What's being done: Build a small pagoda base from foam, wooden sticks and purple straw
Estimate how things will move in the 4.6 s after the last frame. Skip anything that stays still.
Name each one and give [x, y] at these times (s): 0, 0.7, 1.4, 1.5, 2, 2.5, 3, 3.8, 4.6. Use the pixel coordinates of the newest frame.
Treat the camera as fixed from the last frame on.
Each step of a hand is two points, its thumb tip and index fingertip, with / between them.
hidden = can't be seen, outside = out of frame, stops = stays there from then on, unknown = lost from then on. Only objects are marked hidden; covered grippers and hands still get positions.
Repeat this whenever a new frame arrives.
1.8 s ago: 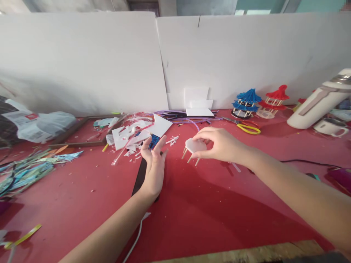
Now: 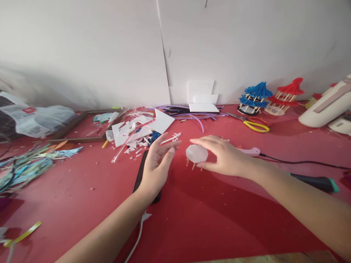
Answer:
white foam base with wooden sticks: [197, 154] [211, 161] [200, 165] [198, 165] [197, 174] stops
pink hot glue gun: [241, 150] [241, 150] [241, 150] [241, 150] [241, 150] [236, 152] [237, 143] stops
left hand: [173, 148]/[167, 134] [173, 182]/[184, 145] [203, 179]/[193, 152] [203, 178]/[193, 153] [205, 188]/[188, 149] [205, 191]/[189, 150] [205, 193]/[194, 152] [205, 191]/[195, 153] [205, 192]/[190, 152]
right hand: [200, 165]/[190, 141] [220, 163]/[204, 155] [217, 161]/[205, 161] [213, 165]/[210, 156] [221, 157]/[216, 156] [252, 155]/[241, 146] [216, 154]/[211, 152] [204, 160]/[206, 166] [248, 151]/[245, 145]

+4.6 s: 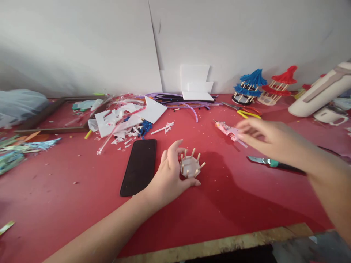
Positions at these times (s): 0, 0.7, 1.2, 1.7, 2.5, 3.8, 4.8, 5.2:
scissors with yellow and red handles: [243, 111] [243, 111] [243, 111] [252, 110] [235, 167] [231, 166] [232, 114] [230, 115]
left hand: [198, 181]/[183, 142] [197, 179]/[186, 144] [200, 183]/[187, 145] [204, 189]/[198, 153] [207, 195]/[187, 148] [206, 188]/[185, 144] [205, 193]/[188, 147] [194, 185]/[190, 148]

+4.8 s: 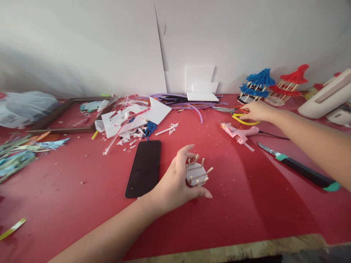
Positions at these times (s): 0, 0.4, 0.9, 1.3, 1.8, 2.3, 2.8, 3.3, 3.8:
left hand: [211, 197]/[193, 149] [199, 188]/[196, 149] [208, 192]/[197, 149] [209, 192]/[199, 150] [209, 192]/[200, 151] [208, 192]/[200, 150] [208, 190]/[191, 146] [204, 185]/[194, 148] [203, 187]/[194, 148]
right hand: [235, 110]/[243, 113] [235, 106]/[233, 104] [213, 159]/[208, 157] [211, 156]/[207, 156] [210, 164]/[206, 162] [211, 165]/[207, 164] [217, 170]/[212, 165] [212, 174]/[208, 174] [212, 174]/[207, 173]

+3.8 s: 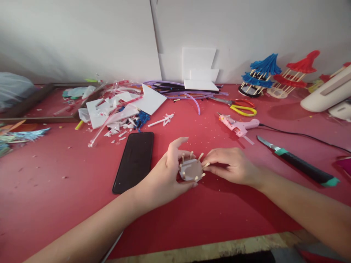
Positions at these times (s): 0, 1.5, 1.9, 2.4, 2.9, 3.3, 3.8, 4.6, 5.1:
right hand: [207, 169]/[202, 169] [211, 166]/[204, 157] [204, 164]/[202, 165] [205, 163]/[201, 165] [209, 174]/[204, 171] [205, 173]/[201, 175] [205, 172]/[201, 175] [206, 175]/[204, 170] [206, 173]/[208, 177]

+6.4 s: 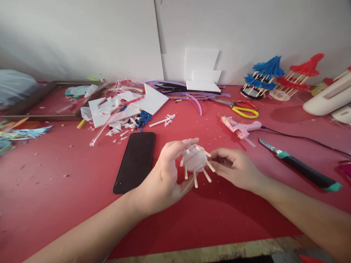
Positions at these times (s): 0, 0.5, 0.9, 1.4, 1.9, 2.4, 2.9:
white foam base with wooden sticks: [195, 160] [215, 134] [211, 135] [213, 130] [213, 131] [213, 133] [214, 134]
left hand: [193, 176]/[190, 143] [198, 176]/[183, 135] [195, 172]/[185, 135] stops
right hand: [206, 164]/[205, 166] [232, 141]/[225, 142] [228, 144]/[219, 137] [226, 136]/[213, 128] [230, 136]/[213, 128] [229, 139]/[213, 131] [225, 146]/[212, 125]

